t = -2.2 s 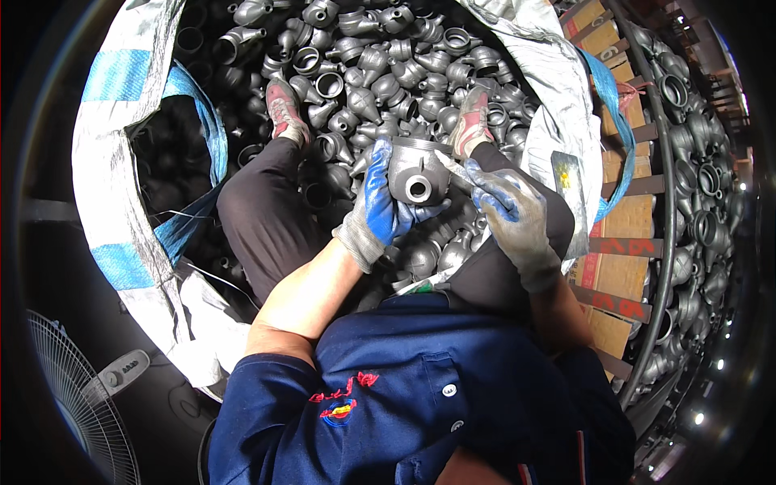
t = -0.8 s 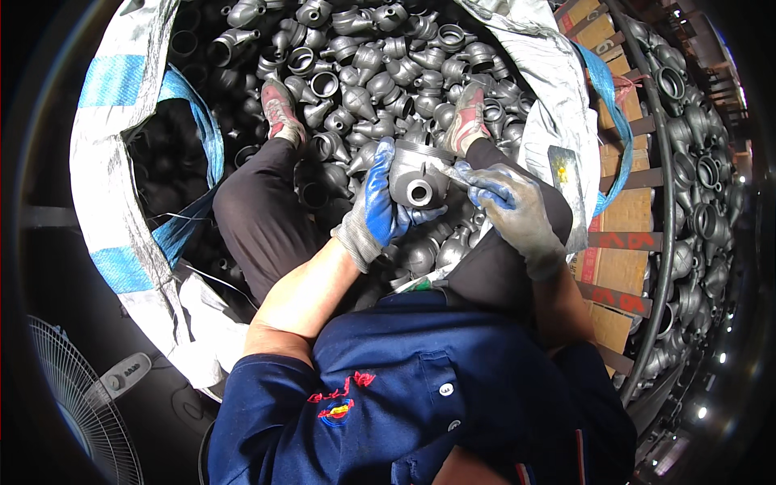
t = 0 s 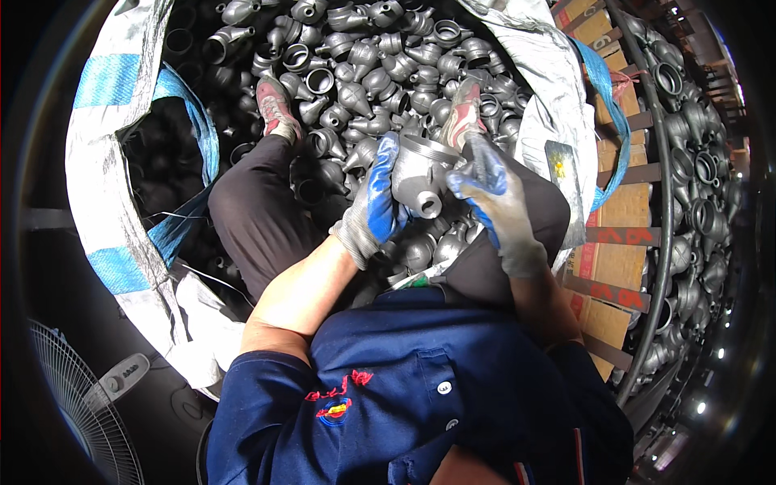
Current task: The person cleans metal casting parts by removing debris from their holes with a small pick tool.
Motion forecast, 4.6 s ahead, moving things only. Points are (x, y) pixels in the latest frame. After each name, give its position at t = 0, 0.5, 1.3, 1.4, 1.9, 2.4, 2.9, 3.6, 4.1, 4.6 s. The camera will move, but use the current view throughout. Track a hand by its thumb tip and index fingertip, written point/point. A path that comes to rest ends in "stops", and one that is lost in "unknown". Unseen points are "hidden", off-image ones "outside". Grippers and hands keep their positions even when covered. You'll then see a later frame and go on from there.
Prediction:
grey metal casting with spout: (422, 175) (423, 180) (420, 177) (419, 176) (420, 174) (424, 169) (435, 161) (438, 149) (655, 93) hidden
thin flat metal pick tool: (468, 164) (469, 146) (474, 145) (477, 144) (459, 154) (455, 187) (511, 162) (503, 146) hidden hidden
left hand: (388, 138)/(430, 140) (391, 140)/(435, 144) (382, 141)/(434, 150) (380, 141)/(433, 150) (394, 140)/(429, 140) (388, 135)/(426, 140) (394, 131)/(412, 134) (395, 119)/(403, 114) (425, 91)/(427, 92) (433, 107)/(438, 103)
right hand: (458, 179)/(467, 140) (458, 179)/(444, 155) (457, 171)/(443, 154) (459, 169)/(445, 153) (442, 177)/(439, 153) (431, 204)/(442, 168) (500, 176)/(482, 170) (494, 162)/(478, 158) (682, 117)/(671, 114) (682, 97)/(676, 97)

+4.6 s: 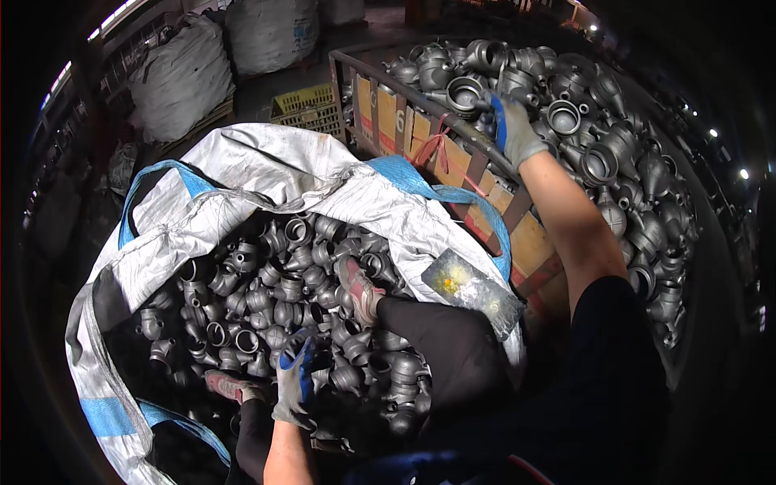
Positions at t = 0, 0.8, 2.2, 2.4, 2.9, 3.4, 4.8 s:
thin flat metal pick tool: hidden hidden hidden (432, 318) (392, 313) (392, 319) (358, 347)
grey metal casting with white marks: hidden hidden hidden hidden hidden (294, 283) (345, 412)
left hand: (314, 347)/(317, 337) (324, 347)/(333, 339) (324, 339)/(334, 337) (313, 314)/(321, 318) (308, 289)/(294, 280) (300, 293)/(301, 292) (336, 404)/(333, 391)
right hand: (488, 89)/(485, 94) (513, 300)/(522, 283) (505, 304)/(491, 298) (444, 323)/(421, 320) (406, 333)/(388, 328) (401, 336)/(387, 333) (365, 378)/(352, 359)

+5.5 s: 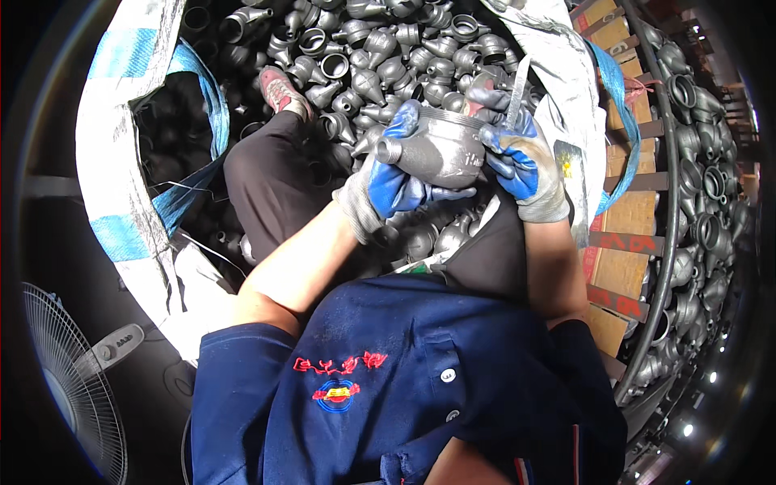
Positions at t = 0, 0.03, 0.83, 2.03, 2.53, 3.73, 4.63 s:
thin flat metal pick tool: (518, 93) (516, 91) (435, 150) (436, 162) (440, 162) (433, 173) (422, 160)
grey metal casting with white marks: (439, 148) (438, 145) (403, 133) (398, 131) (404, 134) stops
left hand: (404, 106)/(457, 124) (400, 106)/(458, 121) (360, 110)/(416, 111) (359, 110)/(409, 113) (371, 111)/(415, 118) (371, 116)/(411, 114) (368, 120)/(410, 118)
right hand: (488, 135)/(481, 100) (487, 129)/(481, 93) (448, 196)/(447, 171) (458, 204)/(456, 175) (467, 199)/(456, 170) (462, 210)/(455, 181) (438, 205)/(433, 179)

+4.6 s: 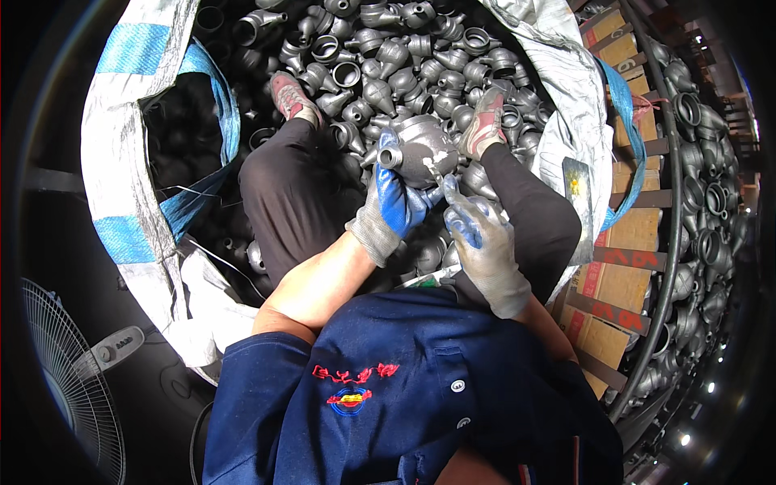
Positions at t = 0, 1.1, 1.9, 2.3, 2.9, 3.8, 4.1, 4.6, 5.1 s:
thin flat metal pick tool: (438, 176) (446, 178) (438, 186) (447, 181) (462, 183) (474, 166) (479, 155) (477, 163) (476, 166)
grey metal casting with white marks: (422, 150) (426, 149) (425, 150) (426, 150) (428, 153) (430, 153) (438, 161) stops
left hand: (384, 133)/(426, 132) (392, 133)/(436, 133) (388, 131)/(432, 132) (386, 133)/(435, 134) (397, 131)/(436, 136) (393, 131)/(439, 139) (403, 137)/(447, 143) stops
right hand: (451, 221)/(448, 196) (459, 229)/(456, 191) (456, 235)/(453, 199) (464, 233)/(460, 197) (478, 227)/(479, 189) (487, 225)/(475, 182) (455, 176)/(478, 138) (439, 182)/(470, 138) (446, 184)/(471, 142)

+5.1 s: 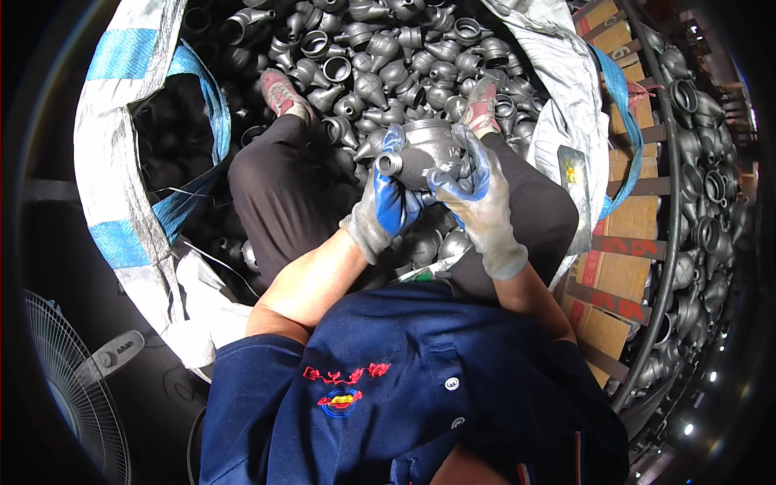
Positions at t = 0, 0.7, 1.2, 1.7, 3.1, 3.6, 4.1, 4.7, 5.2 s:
thin flat metal pick tool: (468, 155) (469, 155) (471, 156) (478, 158) (499, 170) (508, 173) stops
grey metal casting with white marks: (427, 153) (433, 154) (433, 154) (434, 155) (447, 162) (452, 157) (455, 161) (459, 160) (456, 167)
left hand: (389, 132)/(434, 135) (397, 133)/(442, 138) (393, 134)/(436, 136) (400, 134)/(438, 139) (408, 145)/(418, 136) (460, 186)/(423, 123) (447, 169)/(426, 116) (442, 162)/(432, 127) (429, 147)/(433, 149)
right hand: (438, 175)/(462, 132) (423, 175)/(466, 125) (434, 178)/(463, 131) (450, 169)/(461, 136) (483, 184)/(482, 188) (484, 189)/(483, 180) (481, 188)/(482, 181) (490, 184)/(491, 193) (480, 205)/(479, 191)

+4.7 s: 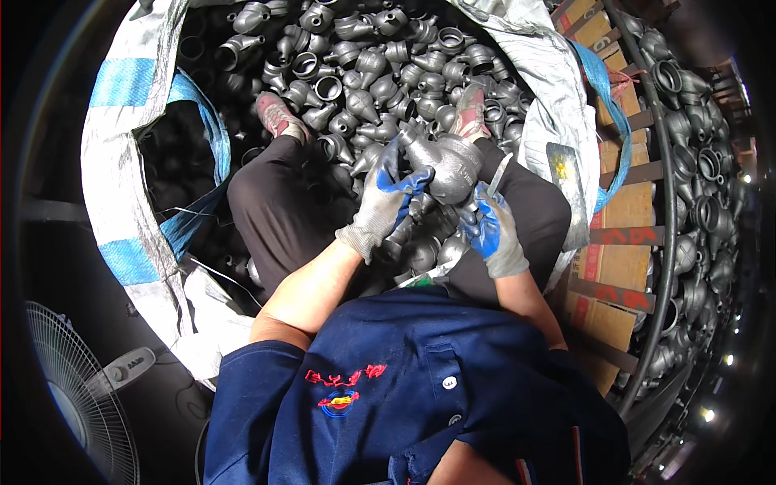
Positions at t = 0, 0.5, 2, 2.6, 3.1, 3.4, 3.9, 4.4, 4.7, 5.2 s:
thin flat metal pick tool: (498, 176) (496, 177) (479, 186) (478, 193) (478, 197) (485, 194) (477, 192) stops
grey metal casting with white marks: (446, 166) (444, 173) (429, 183) (431, 187) (428, 187) (434, 190) (428, 189) stops
left hand: (429, 169)/(417, 137) (415, 156)/(419, 158) unknown
right hand: (479, 187)/(481, 195) (471, 208)/(470, 195) (464, 203)/(454, 201) (461, 202)/(448, 200) (467, 209)/(451, 202) (467, 212)/(458, 201) (458, 212)/(446, 207) (462, 205)/(442, 203) (459, 205)/(448, 207) (457, 206)/(450, 205)

